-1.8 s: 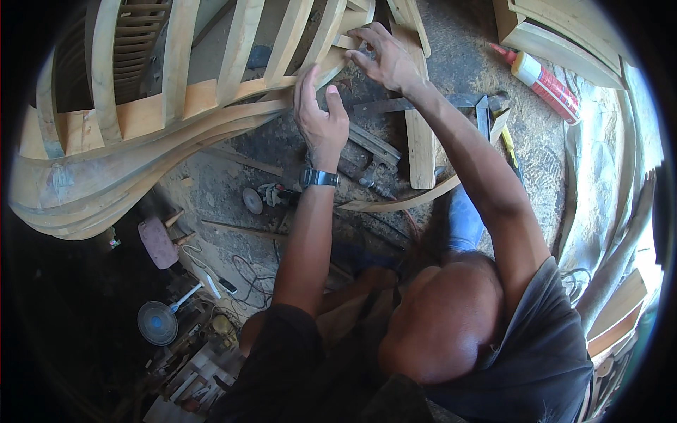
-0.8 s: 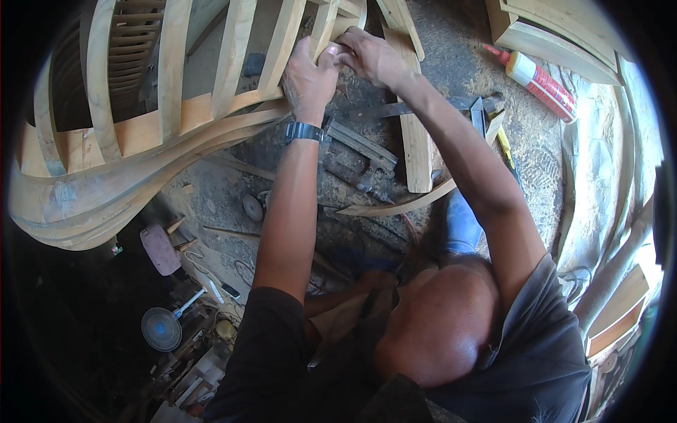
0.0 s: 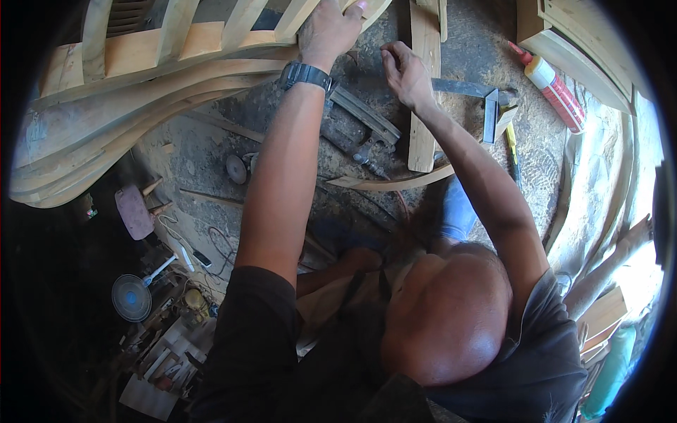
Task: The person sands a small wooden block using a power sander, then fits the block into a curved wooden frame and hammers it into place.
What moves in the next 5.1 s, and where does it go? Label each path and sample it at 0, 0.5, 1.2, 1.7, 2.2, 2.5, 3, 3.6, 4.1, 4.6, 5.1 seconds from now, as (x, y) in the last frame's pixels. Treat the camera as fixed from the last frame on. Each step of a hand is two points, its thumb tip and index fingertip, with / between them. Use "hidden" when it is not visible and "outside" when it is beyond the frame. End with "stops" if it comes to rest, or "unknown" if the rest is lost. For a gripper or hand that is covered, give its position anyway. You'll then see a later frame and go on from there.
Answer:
short wooden strip: hidden hidden hidden hidden (285, 225) (285, 225) (275, 229) (401, 3) outside outside outside
left hand: (358, 7)/(336, 5) (361, 1)/(342, 4) (340, 21)/outside (344, 93)/(324, 66) (289, 152)/(280, 150) (287, 179)/(280, 178) (292, 224)/(289, 230) (340, 46)/(317, 33) outside outside/(241, 12) outside
right hand: (385, 54)/(383, 52) (356, 145)/(360, 142) (354, 127)/(353, 121) (437, 107)/(437, 100) (430, 127)/(425, 116) (399, 190)/(393, 175) (372, 171)/(369, 164) (364, 65)/(368, 43) (364, 32)/(369, 16) (355, 27)/(359, 9) (355, 24)/(360, 10)

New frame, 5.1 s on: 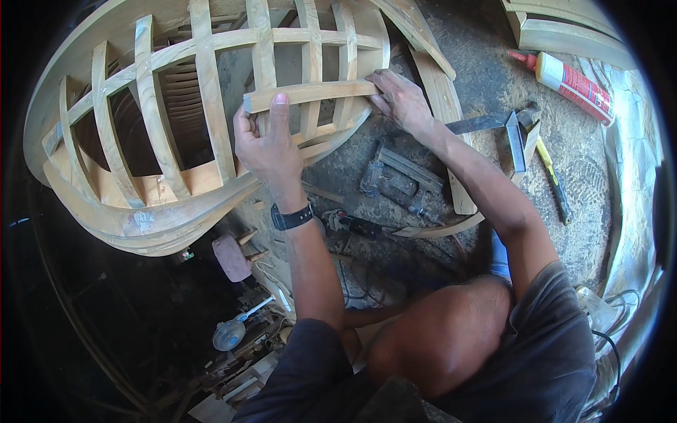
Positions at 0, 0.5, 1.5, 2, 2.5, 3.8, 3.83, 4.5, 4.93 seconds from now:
short wooden strip: (311, 92) (324, 99) (301, 100) (307, 100) (344, 82) (310, 90) (308, 91) (304, 101) (287, 113)
left hand: (280, 96)/(261, 94) (279, 90)/(262, 95) (285, 97)/(264, 93) (278, 101)/(263, 99) (275, 108)/(263, 105) (281, 102)/(261, 104) (282, 102)/(259, 104) (293, 127)/(282, 123) (289, 95)/(268, 92)

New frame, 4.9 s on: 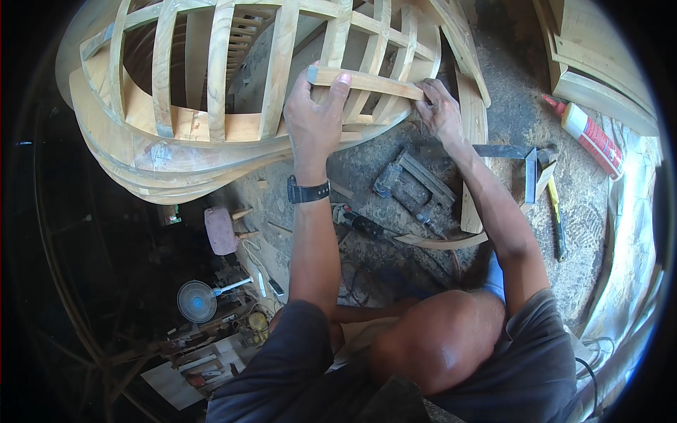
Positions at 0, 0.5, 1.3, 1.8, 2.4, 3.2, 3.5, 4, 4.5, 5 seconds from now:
short wooden strip: (367, 81) (369, 82) (368, 82) (394, 92) (400, 100) (403, 107) (404, 109) (389, 228) (409, 261) (413, 254)
left hand: (347, 74)/(323, 68) (341, 77)/(317, 73) (345, 75)/(318, 72) (348, 69)/(322, 63) (352, 64)/(323, 59) (346, 65)/(317, 60) (356, 85)/(316, 76) (350, 203)/(353, 206) (384, 233)/(384, 240) (388, 226)/(385, 239)
right hand: (419, 101)/(418, 85) (416, 103)/(417, 85) (417, 101)/(418, 84) (419, 96)/(422, 80) (429, 95)/(429, 84) (446, 91)/(441, 74) (440, 123)/(439, 108) (416, 207)/(422, 196) (426, 109)/(422, 112) (416, 99)/(422, 88)

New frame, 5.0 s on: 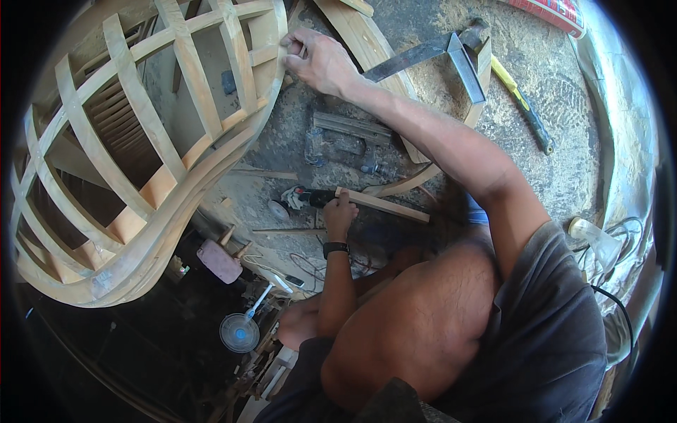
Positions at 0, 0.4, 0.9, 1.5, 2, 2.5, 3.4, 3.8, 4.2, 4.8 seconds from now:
small wooden block: (264, 54) (261, 55) (274, 53) (240, 196) (246, 259) (262, 266) (254, 268) (254, 263) stops
angle grinder with sanding disc: (313, 198) (313, 198) (313, 198) (313, 198) (313, 198) (322, 189) (282, 229) (283, 231) (287, 238) (286, 240)
left hand: (345, 188)/(351, 201) (325, 172)/(328, 174) (272, 87)/(260, 78) (246, 195)/(241, 172) (251, 259)/(246, 245) (267, 265)/(265, 254) (261, 266)/(255, 256) (262, 262)/(256, 252) (263, 261)/(258, 251) (263, 260)/(261, 247)
right hand: (283, 58)/(284, 41) (271, 60)/(264, 45) (279, 62)/(267, 48) (331, 130)/(303, 118) (315, 218)/(314, 197) (328, 198)/(326, 178) (274, 224)/(285, 210) (267, 213)/(285, 215) (266, 219)/(287, 225) (266, 221)/(288, 227)

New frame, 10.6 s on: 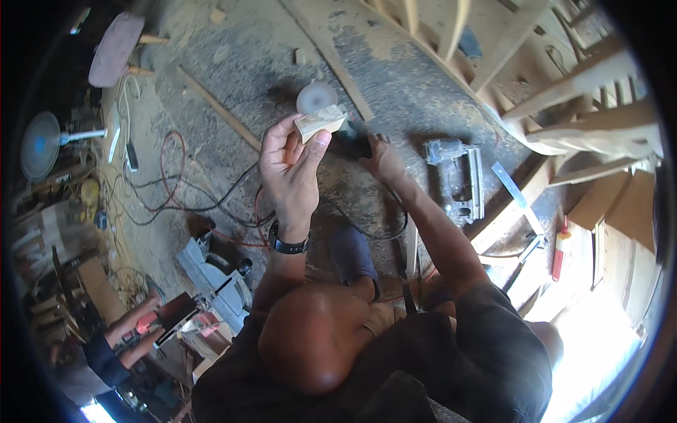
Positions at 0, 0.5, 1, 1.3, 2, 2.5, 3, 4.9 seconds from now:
small wooden block: (319, 123) (476, 155) (544, 154) (549, 137) (539, 135) stops
angle grinder with sanding disc: (347, 135) (356, 123) stops
left hand: (326, 138)/(300, 113) (476, 161)/(473, 135) (545, 166)/(543, 145) (551, 157)/(560, 127) (550, 143)/(539, 127) (546, 136)/(535, 120) (548, 139)/(536, 122) (550, 145)/(537, 120)
right hand: (363, 158)/(369, 137) (478, 204)/(487, 182) (537, 164)/(545, 154) (543, 146)/(549, 140) (538, 137)/(539, 124) (534, 143)/(538, 126) stops

